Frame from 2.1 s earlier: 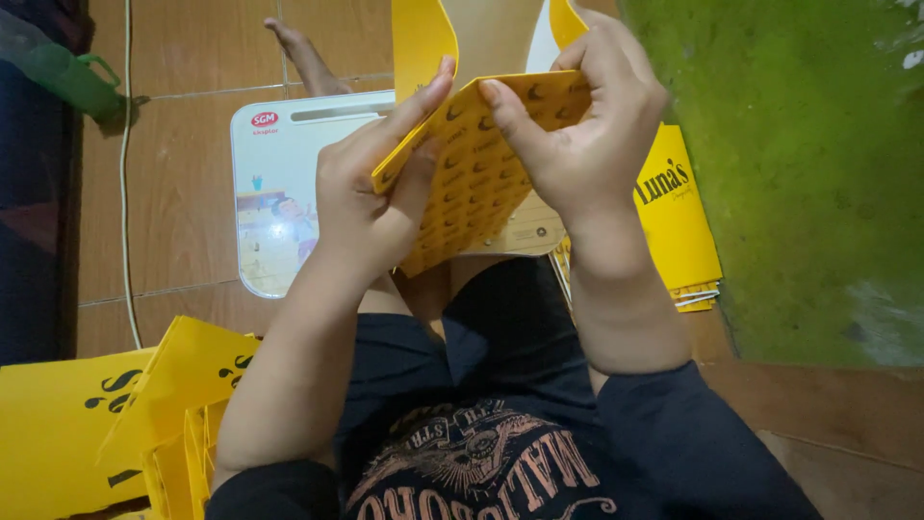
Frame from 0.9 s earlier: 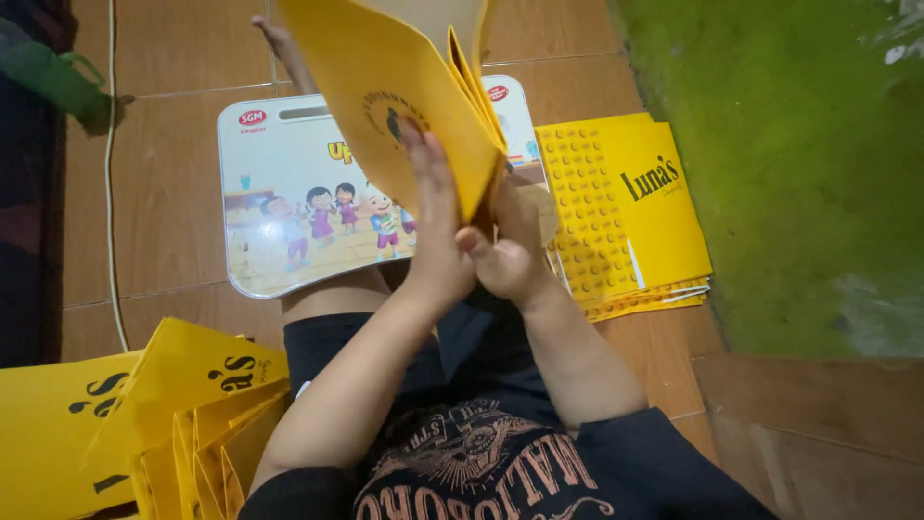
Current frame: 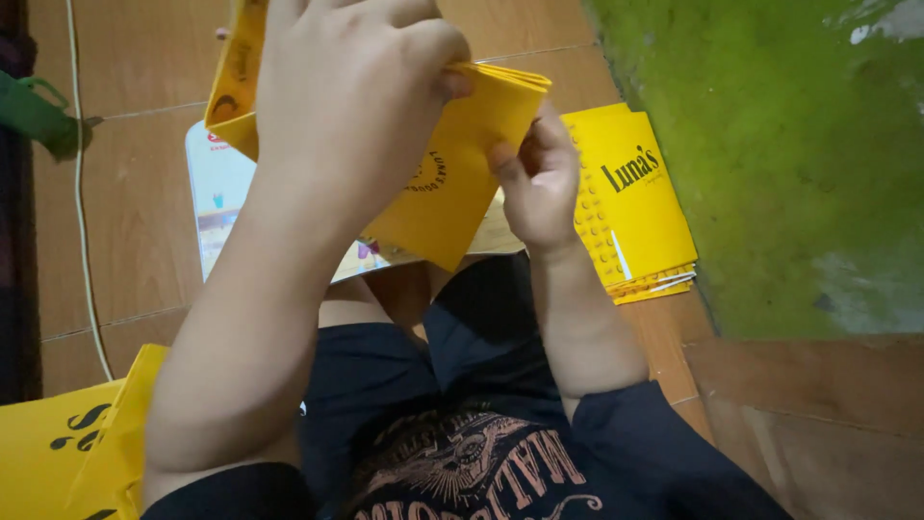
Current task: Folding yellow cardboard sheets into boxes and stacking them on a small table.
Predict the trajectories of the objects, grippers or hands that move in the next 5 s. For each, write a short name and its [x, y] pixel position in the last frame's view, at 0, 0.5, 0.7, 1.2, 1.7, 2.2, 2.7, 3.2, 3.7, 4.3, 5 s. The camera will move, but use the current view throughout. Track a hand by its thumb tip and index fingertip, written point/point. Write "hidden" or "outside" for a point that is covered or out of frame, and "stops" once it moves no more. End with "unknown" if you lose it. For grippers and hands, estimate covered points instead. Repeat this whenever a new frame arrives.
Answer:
yellow Luna's Doughnuts cardboard bag: [411, 137] [414, 143] [413, 144] [428, 164] [428, 164] [420, 163] [419, 184] [424, 205] [425, 208] [437, 224] [429, 182]
left hand: [466, 59]/[453, 56] [458, 49]/[436, 39] [451, 56]/[430, 38] [428, 102]/outside [383, 285]/[369, 160] [321, 134]/[261, 74] [299, 128]/[284, 132] [344, 147]/[324, 123] [322, 154]/[314, 163] [339, 159]/[342, 166] [390, 228]/[337, 172]
right hand: [495, 145]/[497, 104] [513, 97]/[508, 85] [514, 98]/[513, 77] [537, 71]/[524, 83] [557, 56]/[542, 65] [553, 52]/[539, 50] [534, 68]/[534, 50] [399, 107]/[411, 86] [403, 128]/[413, 96] [359, 139]/[409, 161] [483, 203]/[501, 153]

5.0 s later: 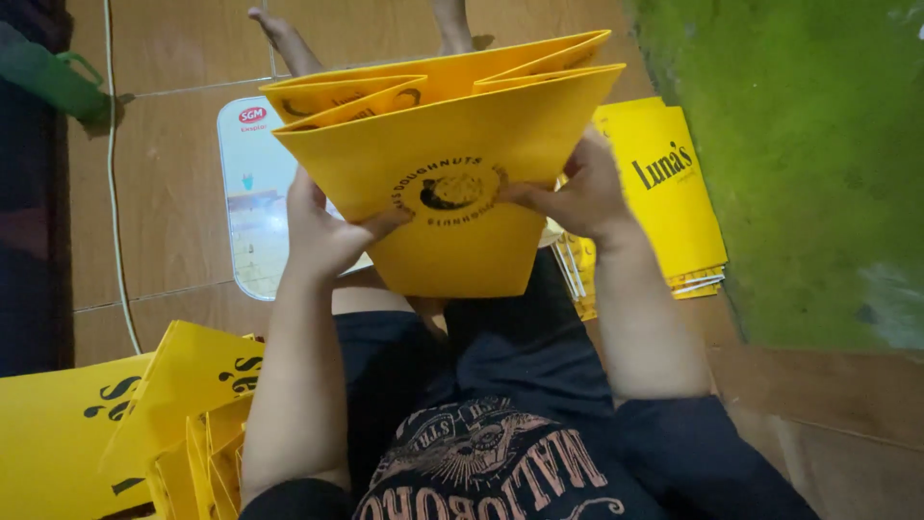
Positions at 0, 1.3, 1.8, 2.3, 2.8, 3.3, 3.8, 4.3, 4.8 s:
yellow Luna's Doughnuts cardboard bag: [450, 173] [431, 210] [440, 200] stops
left hand: [409, 218]/[360, 159] [396, 152]/[375, 116] [407, 144]/[371, 110] [421, 165]/[372, 113] [385, 172]/[379, 155] [376, 245]/[379, 220] [388, 244]/[373, 218] stops
right hand: [503, 197]/[524, 146] [434, 234]/[409, 194] [426, 148]/[426, 94] [450, 140]/[461, 86] [490, 210]/[473, 196] [507, 232]/[492, 204] [497, 232]/[491, 198] stops

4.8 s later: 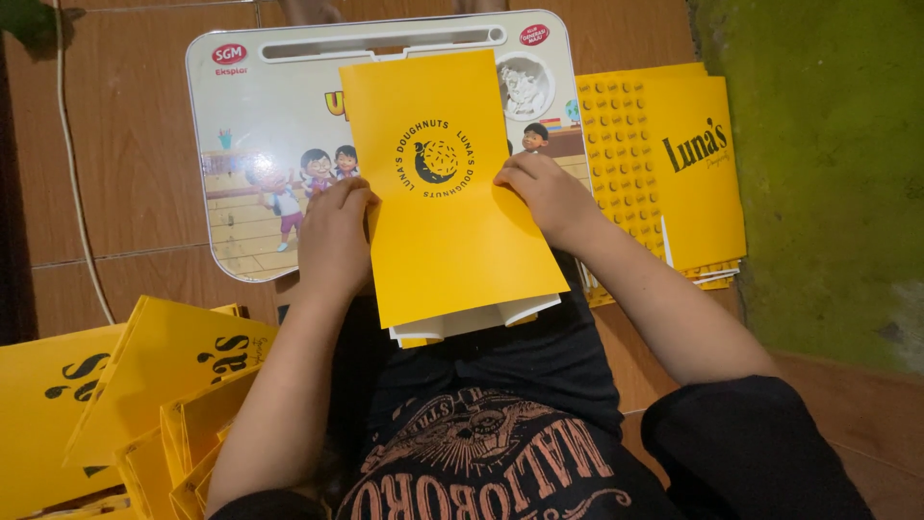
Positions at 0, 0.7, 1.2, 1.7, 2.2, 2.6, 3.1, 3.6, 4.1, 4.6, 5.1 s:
yellow Luna's Doughnuts cardboard bag: [443, 188] [440, 187] [433, 162] [428, 170] [433, 168] [439, 192] [438, 203] [436, 200] [438, 196] [438, 198] [433, 183]
left hand: [386, 230]/[373, 201] [334, 186]/[337, 180] [359, 149]/[355, 134] [371, 159]/[343, 130] [356, 165]/[321, 117] [345, 177]/[340, 169] [368, 214]/[371, 230] [368, 211]/[369, 230] [368, 210]/[370, 221] [333, 163]/[332, 104] [459, 197]/[413, 157]
right hand: [506, 215]/[500, 181] [493, 145]/[503, 111] [481, 130]/[499, 87] [471, 133]/[496, 80] [494, 144]/[554, 78] [484, 185]/[508, 110] [505, 206]/[498, 207] [501, 211]/[498, 208] [500, 206]/[499, 199] [510, 154]/[517, 132] [520, 150]/[520, 128]

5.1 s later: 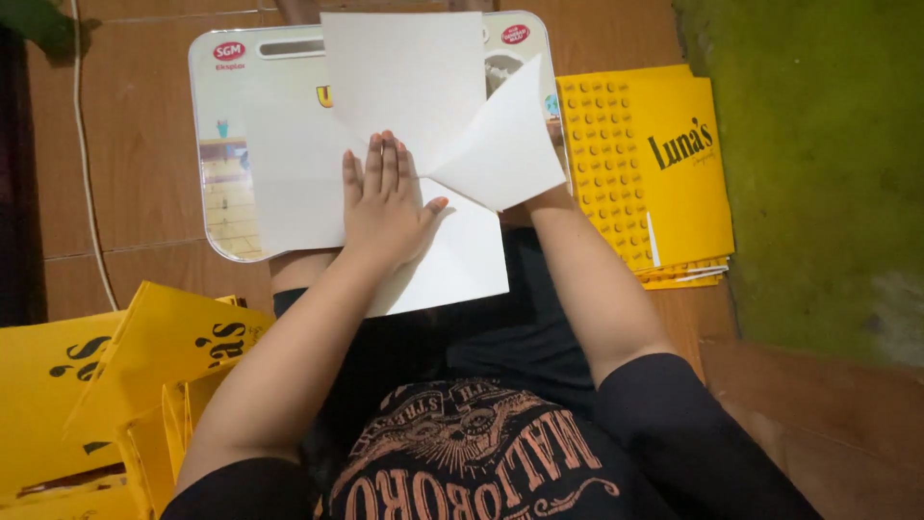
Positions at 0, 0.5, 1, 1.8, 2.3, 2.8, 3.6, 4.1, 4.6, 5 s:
left hand: [446, 193]/[399, 150] [442, 200]/[403, 149] [440, 206]/[402, 158] [436, 201]/[423, 161] [445, 210]/[449, 173] [462, 219]/[439, 169] [433, 243]/[387, 196] [437, 253]/[381, 205] [436, 253]/[376, 207] [421, 270]/[370, 227]
right hand: [513, 143]/[513, 120] [388, 234]/[374, 162] [426, 229]/[434, 172] [482, 280]/[481, 224] [517, 213]/[510, 221] [440, 66]/[472, 10] [340, 117]/[351, 63] [288, 82]/[279, 27] [343, 136]/[325, 87] [367, 119]/[366, 76]

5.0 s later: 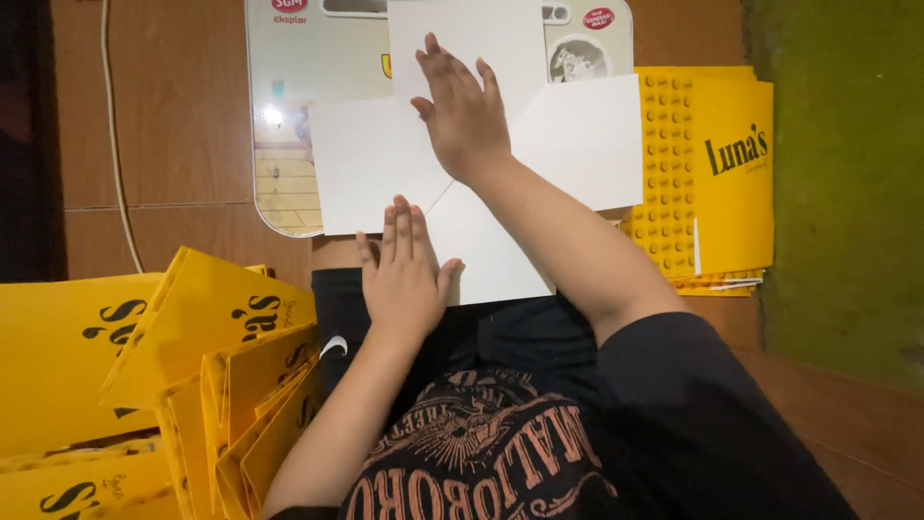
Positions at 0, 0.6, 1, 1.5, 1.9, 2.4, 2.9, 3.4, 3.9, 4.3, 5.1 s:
yellow Luna's Doughnuts cardboard bag: [474, 156] [467, 146] [466, 141] [468, 140] [467, 143] [465, 140] [459, 136] [456, 135] [459, 136] [449, 149] [442, 163]
left hand: [454, 257]/[407, 208] [537, 164]/[529, 118] [553, 181]/[525, 115] [554, 181]/[524, 112] [499, 131]/[502, 108] [548, 127]/[550, 85] [543, 120]/[539, 78] [542, 116]/[535, 74] [523, 110]/[518, 66] [459, 241]/[439, 187] [282, 177]/[319, 149]
right hand: [418, 97]/[422, 52] [575, 50]/[562, 28] [572, 172]/[635, 139] [584, 175]/[663, 137] [524, 199]/[515, 157] [504, 213]/[513, 208] [530, 180]/[577, 107] [535, 201]/[570, 128] [527, 188]/[524, 150] [512, 195]/[510, 161] [393, 189]/[382, 157]

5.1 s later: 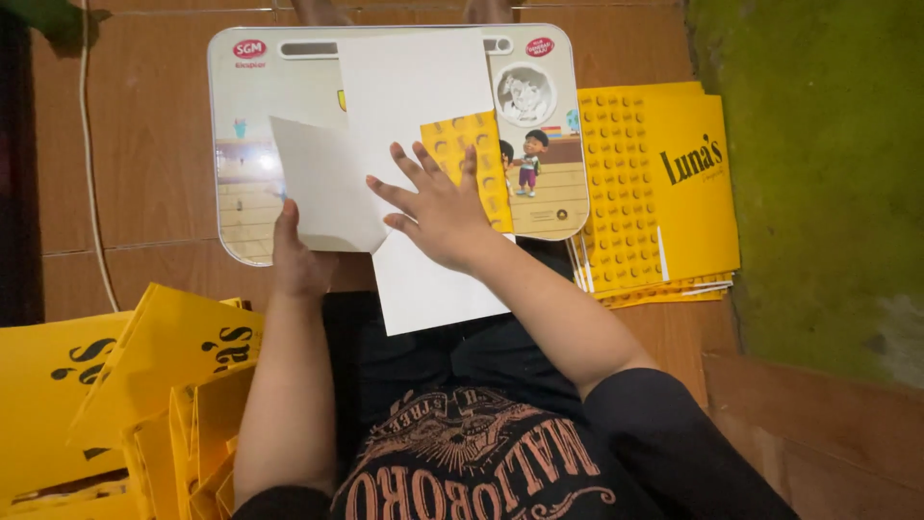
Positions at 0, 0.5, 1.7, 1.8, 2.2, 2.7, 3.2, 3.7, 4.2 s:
yellow Luna's Doughnuts cardboard bag: [429, 185] [429, 172] [451, 178] [451, 176] [449, 175] [448, 185] [457, 186] [461, 135] [464, 133]
left hand: [274, 205]/[308, 177] [254, 226]/[291, 179] [424, 198]/[399, 146] [424, 200]/[394, 147] [424, 198]/[396, 147] [415, 204]/[394, 153] [425, 194]/[397, 134] [425, 136]/[391, 82] [445, 135]/[403, 88]
right hand: [383, 211]/[371, 182] [363, 224]/[372, 177] [435, 152]/[464, 111] [443, 158]/[493, 111] [443, 165]/[494, 102] [447, 169]/[503, 96] [451, 168]/[502, 91] [454, 120]/[498, 59] [426, 104]/[409, 89]

